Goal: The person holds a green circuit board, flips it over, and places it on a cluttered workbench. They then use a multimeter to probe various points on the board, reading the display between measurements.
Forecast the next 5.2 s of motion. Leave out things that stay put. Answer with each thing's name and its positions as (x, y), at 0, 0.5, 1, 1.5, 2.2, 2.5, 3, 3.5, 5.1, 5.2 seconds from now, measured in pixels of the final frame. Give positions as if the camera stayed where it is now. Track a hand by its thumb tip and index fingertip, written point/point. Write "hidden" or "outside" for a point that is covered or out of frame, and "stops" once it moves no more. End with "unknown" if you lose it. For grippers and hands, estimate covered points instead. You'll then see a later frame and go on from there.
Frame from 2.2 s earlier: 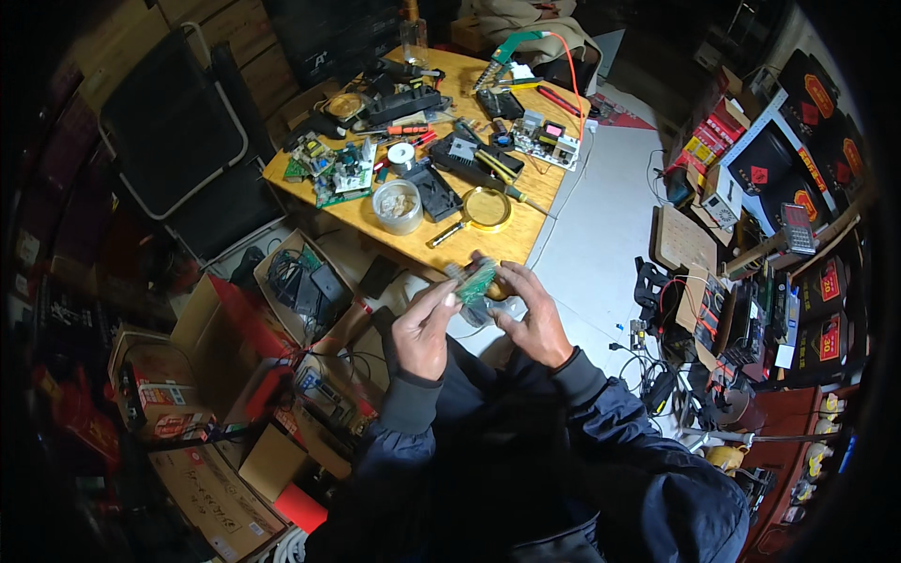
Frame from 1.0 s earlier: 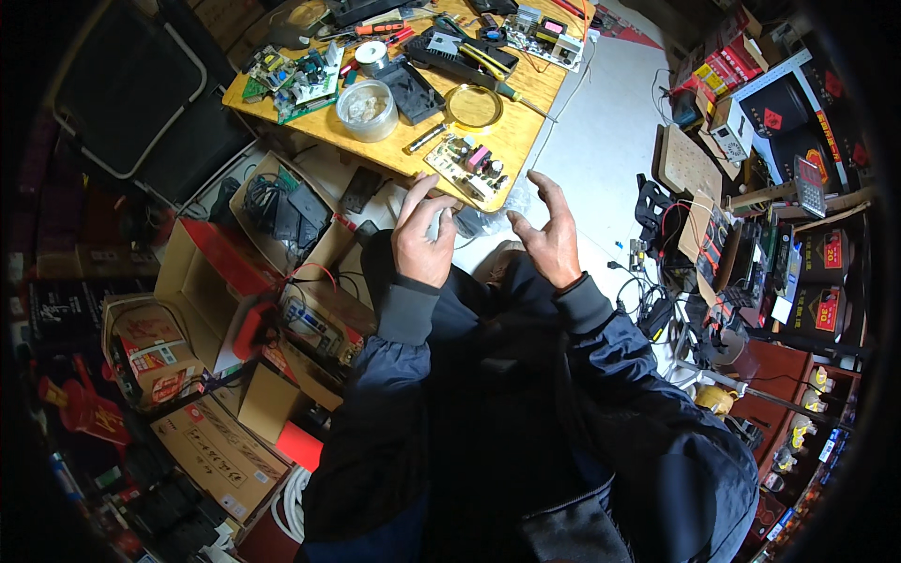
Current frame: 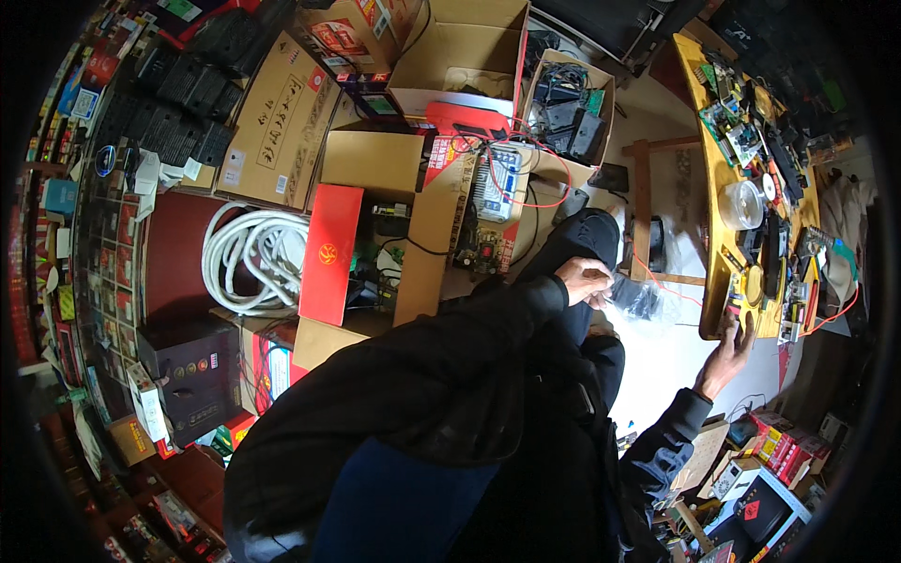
red digital multimeter: (467, 121) (467, 121) (470, 124) (436, 128) (683, 163) (577, 151) (519, 142) (549, 140) hidden hidden
round clear plastic tub: (741, 205) (741, 205) (741, 205) (741, 205) (743, 208) (732, 206) (812, 198) (781, 179) (801, 163) (801, 163)
left hand: (607, 281)/(610, 283) (595, 258)/(599, 260) (453, 98)/(459, 113) (431, 142)/(434, 128) (624, 196)/(641, 142) (531, 194)/(546, 143) (486, 183)/(499, 141) (519, 177)/(523, 139) (792, 148)/(798, 104) (789, 116)/(792, 69)
right hand: (733, 318)/(745, 311) (751, 325)/(748, 316) (750, 329)/(735, 333) (757, 303)/(738, 314) (745, 235)/(774, 227) (733, 228)/(737, 216) (813, 213)/(812, 209) (785, 190)/(785, 188) (636, 258)/(629, 244) (636, 278)/(626, 271)

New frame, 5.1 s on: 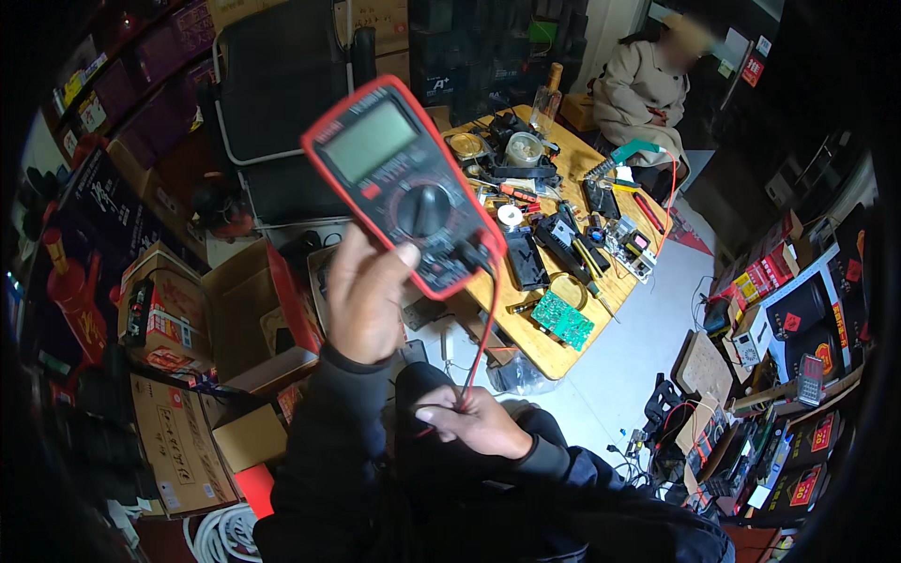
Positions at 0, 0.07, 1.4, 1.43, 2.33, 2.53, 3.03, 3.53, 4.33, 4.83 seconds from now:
red digital multimeter: (403, 187) (384, 179) (542, 358) (544, 361) (530, 411) (529, 413) (479, 296) (491, 236) (494, 243) (493, 247)
grey test probe with red lead: hidden hidden hidden hidden hidden hidden (610, 444) (573, 464) stops
grey test probe with black lead: hidden hidden hidden hidden hidden hidden (610, 435) (575, 457) stops
left hand: (410, 254)/(403, 192) (378, 242)/(366, 180) (519, 389)/(518, 347) (519, 392)/(518, 349) (494, 429)/(512, 393) (496, 431)/(513, 397) (453, 320)/(454, 291) (470, 256)/(467, 234) (476, 266)/(468, 236) (484, 276)/(470, 243)
right hand: (414, 414)/(407, 406) (435, 419)/(430, 417) (561, 416)/(583, 387) (552, 410)/(572, 391) (530, 438)/(533, 429) (530, 438)/(527, 423) (599, 441)/(604, 435) (561, 475)/(559, 465) (551, 473)/(553, 463) (551, 472)/(554, 462)

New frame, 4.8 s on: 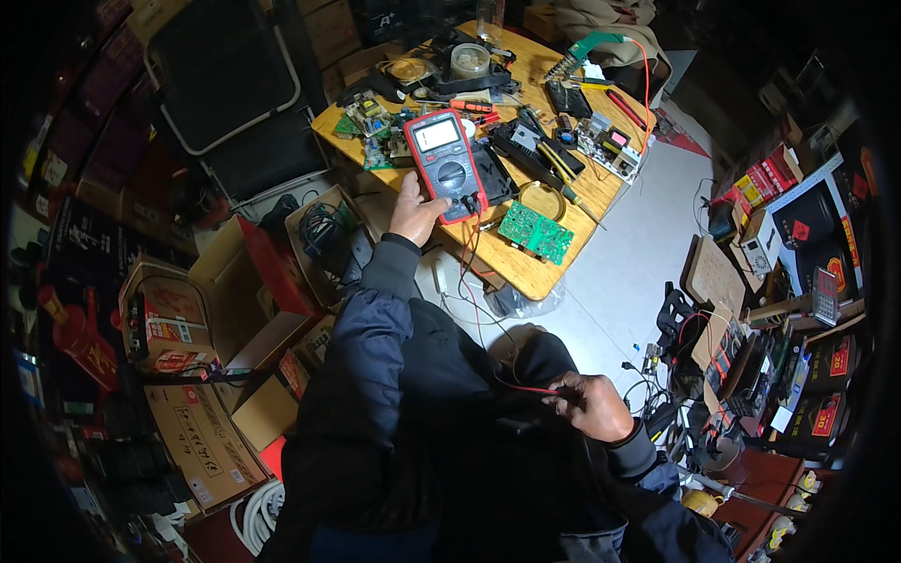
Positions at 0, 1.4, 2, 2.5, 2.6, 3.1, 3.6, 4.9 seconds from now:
grey test probe with red lead: (566, 393) (579, 358) (555, 383) (562, 378) (558, 382) (596, 338) (572, 354) (599, 350)
grey test probe with black lead: (567, 386) (572, 349) (532, 361) (529, 363) (525, 369) (478, 328) (463, 324) (389, 398)
left hand: (448, 199)/(429, 168) (515, 391)/(529, 382) (526, 365)/(536, 327) (526, 360)/(531, 336) (527, 360)/(531, 338) (496, 327)/(501, 314) (484, 318)/(488, 303) (434, 374)/(427, 346)
right hand: (550, 405)/(553, 393) (564, 360)/(561, 341) (544, 374)/(534, 350) (546, 369)/(542, 350) (547, 373)/(539, 355) (580, 344)/(582, 323) (562, 354)/(561, 344) (582, 344)/(589, 318)

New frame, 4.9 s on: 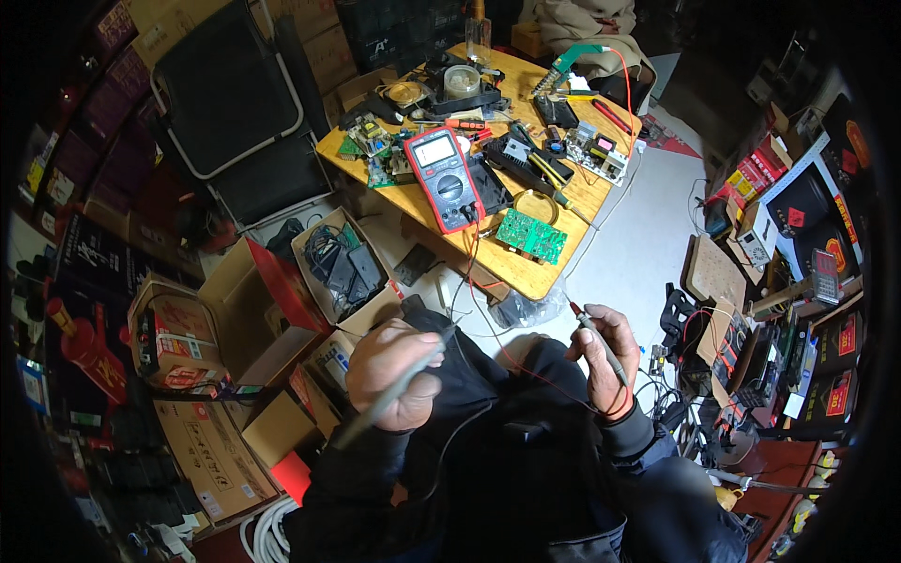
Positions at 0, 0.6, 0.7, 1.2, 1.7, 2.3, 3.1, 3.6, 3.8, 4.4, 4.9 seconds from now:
grey test probe with red lead: (598, 341) (593, 363) (591, 357) (608, 321) (616, 305) (609, 306) (590, 295) stops
grey test probe with black lead: (400, 383) (427, 367) (427, 367) (449, 332) (494, 289) (508, 284) stops
left hand: (441, 359)/(434, 332) (459, 347)/(454, 334) (458, 343)/(455, 333) (476, 313)/(472, 305) (518, 279)/(515, 270) (533, 274)/(529, 267) stops
right hand: (582, 335)/(586, 311) (570, 343)/(577, 342) (567, 340)/(573, 339) (587, 307)/(598, 302) (600, 285)/(600, 290) (590, 285)/(592, 289) (568, 276)/(570, 275) stops

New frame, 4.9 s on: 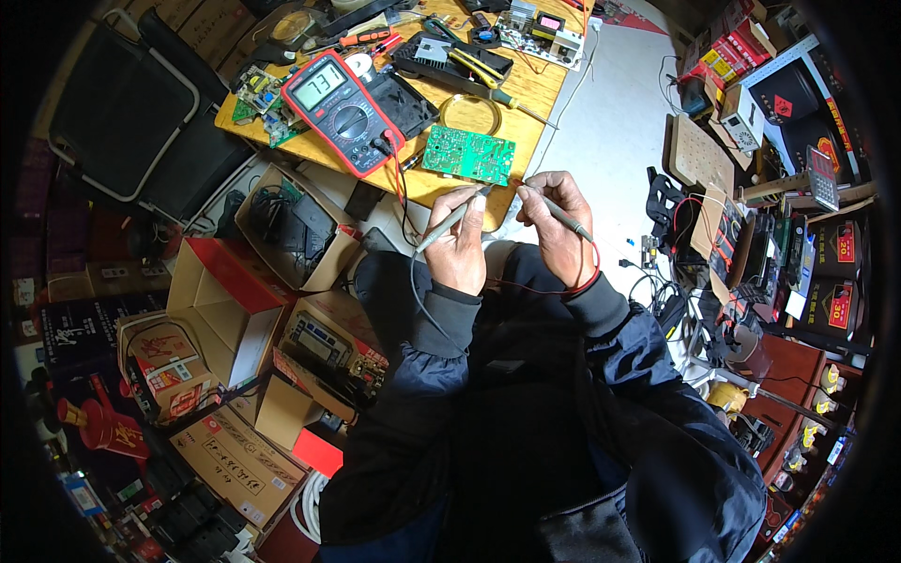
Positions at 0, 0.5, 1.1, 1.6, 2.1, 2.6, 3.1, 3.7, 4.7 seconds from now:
grey test probe with red lead: (556, 211) (558, 216) (550, 266) (540, 279) (557, 235) (554, 217) (544, 211) (543, 210) (545, 219)
grey test probe with black lead: (452, 220) (444, 221) (416, 285) (409, 302) (428, 245) (445, 214) stops
left hand: (479, 201)/(477, 192) (475, 202)/(473, 193) (443, 266)/(441, 253) (433, 284)/(433, 273) (457, 232)/(452, 216) (473, 199)/(468, 184) (470, 198)/(466, 186) (469, 197)/(466, 184) (471, 189)/(466, 178)
right hand: (524, 191)/(526, 186) (527, 194)/(528, 191) (519, 251)/(517, 248) (509, 260)/(502, 263) (532, 221)/(537, 212) (528, 202)/(533, 195) (517, 196)/(522, 192) (517, 195)/(522, 193) (518, 201)/(521, 200)

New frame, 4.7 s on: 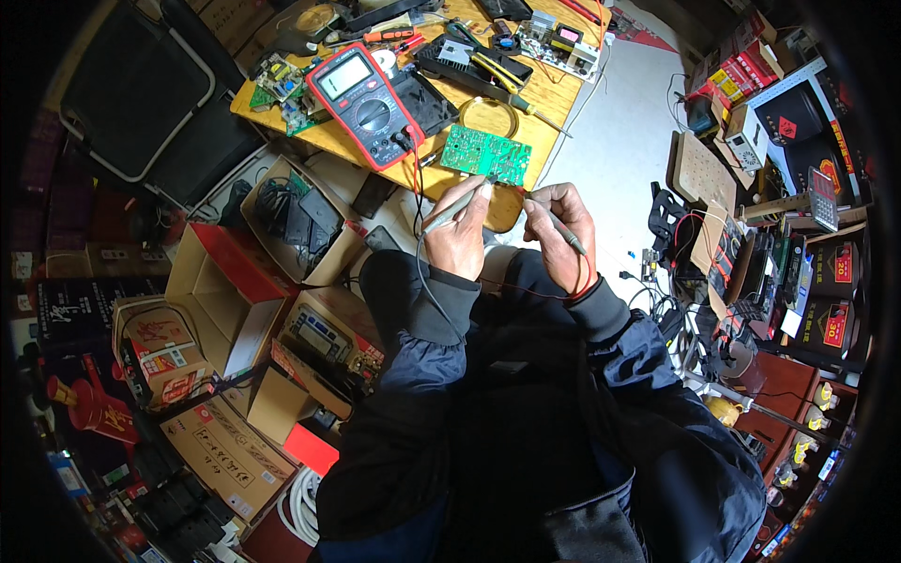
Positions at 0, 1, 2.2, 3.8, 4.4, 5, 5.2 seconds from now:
grey test probe with red lead: (556, 222) (555, 220) (552, 244) (550, 246) (568, 225) (561, 230) (571, 222)
right hand: (532, 204)/(534, 203) (530, 202)/(534, 203) (520, 219)/(523, 219) (521, 225)/(523, 221) (548, 207)/(548, 204) (539, 212)/(538, 209) (548, 205)/(547, 202)

